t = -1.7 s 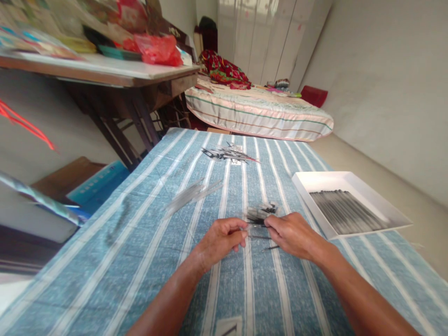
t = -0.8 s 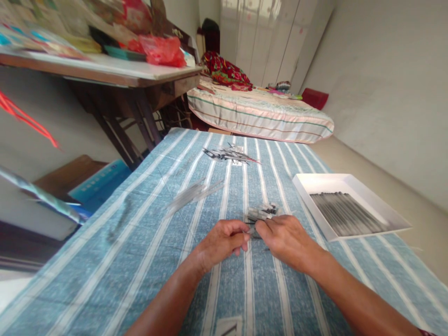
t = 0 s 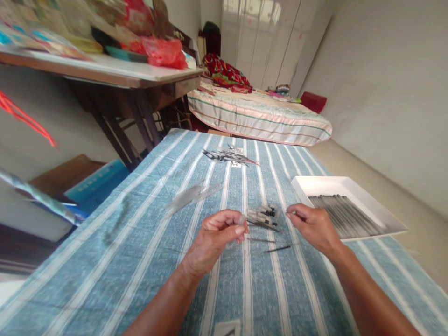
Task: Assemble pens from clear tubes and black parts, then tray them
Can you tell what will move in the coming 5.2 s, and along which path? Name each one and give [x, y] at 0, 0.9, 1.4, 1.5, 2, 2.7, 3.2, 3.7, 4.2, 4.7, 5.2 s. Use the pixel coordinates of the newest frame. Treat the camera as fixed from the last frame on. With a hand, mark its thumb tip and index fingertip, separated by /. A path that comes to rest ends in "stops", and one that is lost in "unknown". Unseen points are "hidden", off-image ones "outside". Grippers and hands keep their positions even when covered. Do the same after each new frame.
clear pen tube: [240, 222] [247, 231] [250, 238] [252, 238] [251, 238] [250, 238] [253, 243] stops
small black pen end piece: [297, 215] [277, 225] [271, 232] [266, 231] [265, 232] [262, 236] [265, 240] stops
left hand: [245, 229]/[244, 223] [254, 238]/[255, 235] [257, 244]/[259, 243] [258, 245]/[260, 243] [258, 245]/[259, 241] [258, 243]/[259, 244] [257, 250]/[260, 253] [257, 250]/[258, 256] stops
right hand: [290, 215]/[287, 217] [275, 228]/[277, 227] [269, 239]/[272, 235] [267, 238]/[266, 230] [269, 227]/[265, 221] [263, 237]/[262, 232] [266, 245]/[264, 245] [263, 246]/[264, 249] [264, 242]/[267, 255] [262, 247]/[264, 252] [263, 245]/[266, 252]

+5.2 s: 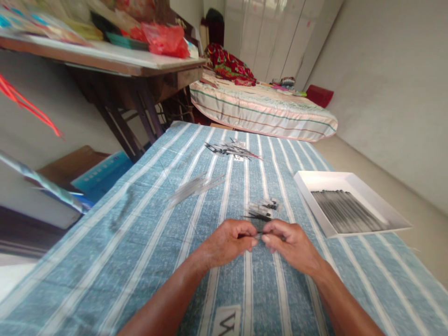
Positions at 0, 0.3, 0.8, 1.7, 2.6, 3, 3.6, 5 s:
clear pen tube: [253, 236] [255, 234] [256, 231] [240, 218] [233, 217] [232, 212] [231, 211] [230, 209]
small black pen end piece: [262, 233] hidden hidden hidden [222, 191] [221, 191] [217, 192] [210, 193]
left hand: [258, 244]/[259, 246] [257, 240]/[257, 244] [254, 236]/[253, 245] [248, 219]/[241, 226] [235, 202]/[230, 208] [236, 201]/[229, 206] [234, 202]/[232, 205] [229, 201]/[226, 203]
right hand: [264, 236]/[266, 243] [263, 228]/[268, 243] [263, 224]/[268, 238] [286, 212]/[288, 219] [280, 222]/[280, 226] [281, 227]/[281, 230] [280, 228]/[279, 231] [269, 227]/[269, 224]

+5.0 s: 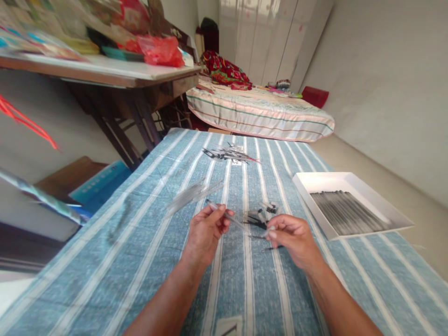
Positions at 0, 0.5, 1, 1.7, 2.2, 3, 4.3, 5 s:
clear pen tube: [228, 217] [233, 219] [237, 222] [240, 222] [254, 212] [358, 206] [359, 206] hidden
small black pen end piece: [208, 201] [208, 202] [210, 205] [211, 206] [236, 201] hidden hidden hidden
left hand: [228, 208]/[225, 210] [229, 208]/[226, 211] [231, 210]/[230, 212] [233, 212]/[231, 214] [247, 216]/[245, 213] [249, 220]/[245, 218] [247, 221]/[242, 219] [185, 200]/[188, 197]
right hand: [269, 233]/[269, 230] [258, 238]/[263, 235] [255, 240]/[255, 235] [256, 238]/[252, 237] [270, 225]/[267, 229] [360, 208]/[355, 212] [376, 208]/[372, 213] [271, 211]/[270, 219]

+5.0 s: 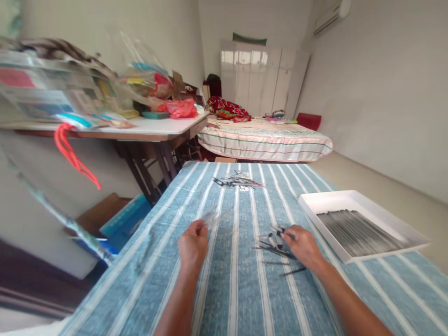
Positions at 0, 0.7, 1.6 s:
left hand: [206, 226]/[207, 223] [222, 230]/[222, 223] [221, 241]/[223, 242]
right hand: [283, 233]/[284, 241] [289, 227]/[286, 226] [286, 231]/[284, 231]

